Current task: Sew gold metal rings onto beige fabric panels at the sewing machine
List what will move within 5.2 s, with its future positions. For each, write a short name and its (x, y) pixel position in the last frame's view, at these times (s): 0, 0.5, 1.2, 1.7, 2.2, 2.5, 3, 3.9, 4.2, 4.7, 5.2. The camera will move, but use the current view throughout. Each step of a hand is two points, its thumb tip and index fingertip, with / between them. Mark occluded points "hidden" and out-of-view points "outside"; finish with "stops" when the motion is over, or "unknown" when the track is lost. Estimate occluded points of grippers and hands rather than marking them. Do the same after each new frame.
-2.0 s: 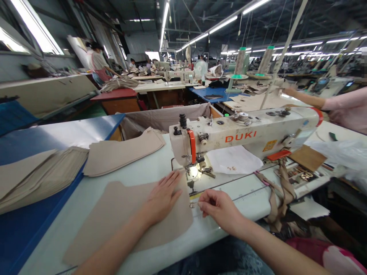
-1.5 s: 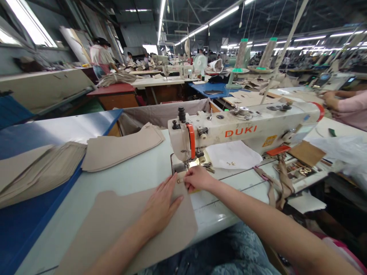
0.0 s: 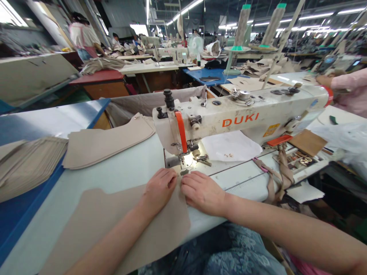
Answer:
beige fabric panel: (118, 229) (118, 227) (121, 223) (119, 227) (122, 224) (131, 209) (133, 200) (131, 207) (130, 205) stops
left hand: (175, 176)/(178, 181) (178, 176)/(180, 181) (178, 176)/(180, 179) (178, 178)/(181, 178) (178, 176)/(182, 175) (181, 167)/(185, 167) (181, 164)/(185, 164) (180, 170)/(184, 164) (180, 172)/(185, 166) (180, 169)/(183, 163) (180, 167)/(183, 163)
right hand: (182, 199)/(184, 195) (181, 199)/(180, 197) (180, 199)/(181, 198) (181, 190)/(181, 188) (182, 184)/(182, 183) (185, 177)/(185, 175) (185, 172)/(185, 172) (185, 178)/(185, 177) stops

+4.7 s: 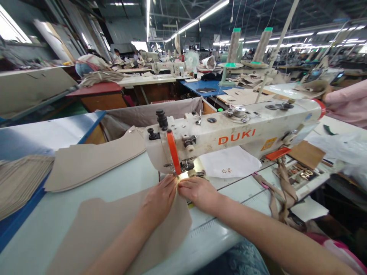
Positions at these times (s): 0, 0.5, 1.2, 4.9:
beige fabric panel: (119, 233) (119, 235) outside (91, 166)
beige fabric panel: outside outside outside (105, 267)
left hand: (176, 188)/(179, 181) (175, 187)/(179, 180) (164, 227)/(169, 207) unknown
right hand: (180, 195)/(180, 194) (181, 195)/(180, 195) (174, 228)/(167, 229) (158, 247)/(147, 237)

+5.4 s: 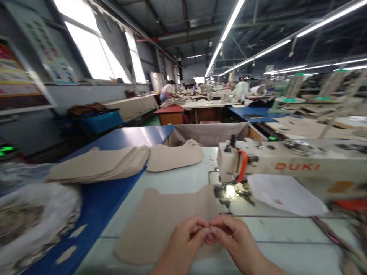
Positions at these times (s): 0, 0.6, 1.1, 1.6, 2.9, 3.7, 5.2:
gold metal ring: hidden (280, 197) (256, 206) (227, 218) hidden (216, 235) (217, 236)
small beige fabric strip: (209, 228) hidden hidden (221, 218) (199, 243) (211, 240) (211, 237)
left hand: (211, 233)/(212, 236) (219, 202)/(218, 206) (219, 214)/(220, 212) (221, 220)/(222, 224) (199, 249)/(203, 247) (217, 237)/(216, 236) (219, 237)/(216, 235)
right hand: (210, 229)/(206, 236) (280, 191)/(276, 189) unknown

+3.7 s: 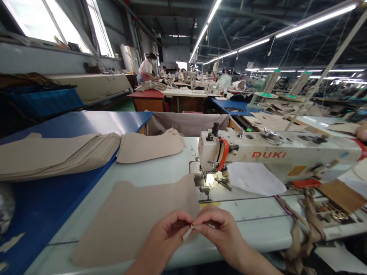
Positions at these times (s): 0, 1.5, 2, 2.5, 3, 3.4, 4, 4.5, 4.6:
gold metal ring: (193, 227) (193, 229) (185, 223) (188, 219) (188, 222) (189, 215) (189, 220) stops
small beige fabric strip: (188, 233) (187, 230) (192, 223) (183, 214) (186, 219) (185, 212) (193, 219) stops
left hand: (193, 230)/(192, 227) (196, 229)/(192, 227) (186, 221)/(184, 218) (195, 224)/(192, 221) (190, 221)/(187, 220) (193, 218)/(191, 220) stops
right hand: (195, 228)/(193, 229) (196, 230)/(196, 226) (200, 220)/(199, 221) (196, 220)/(185, 220) (194, 221)/(186, 225) (192, 217)/(190, 218) (197, 219)/(194, 217) (189, 233)/(190, 217) (190, 234)/(192, 224)

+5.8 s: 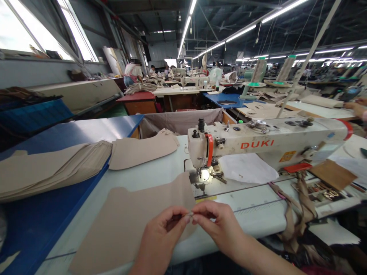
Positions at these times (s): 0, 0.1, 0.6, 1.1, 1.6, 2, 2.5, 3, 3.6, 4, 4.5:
beige fabric panel: (134, 222) (134, 222) (135, 223) (144, 230) (143, 231) (144, 231) (143, 227) (144, 225) (143, 226) (145, 226) (156, 208)
gold metal ring: (191, 215) (191, 216) (197, 203) (193, 187) hidden hidden hidden hidden hidden hidden hidden
small beige fabric strip: (190, 218) (190, 218) (200, 202) (195, 188) hidden hidden hidden hidden hidden hidden hidden
left hand: (191, 218)/(190, 217) (191, 218)/(191, 217) (188, 190)/(188, 178) (191, 198)/(193, 187) (193, 189)/(196, 194) (194, 189)/(197, 193) (195, 190)/(197, 193) (197, 190)/(198, 193) (197, 191)/(199, 192) (197, 190)/(199, 191) (202, 177)/(204, 178)
right hand: (193, 217)/(191, 219) (194, 216)/(191, 221) (205, 204)/(204, 207) (197, 192)/(196, 193) (199, 190)/(196, 193) (211, 218)/(206, 215) (197, 211)/(198, 212) (197, 211)/(198, 213) (197, 202)/(196, 202) (198, 201)/(198, 201) (203, 187)/(203, 187)

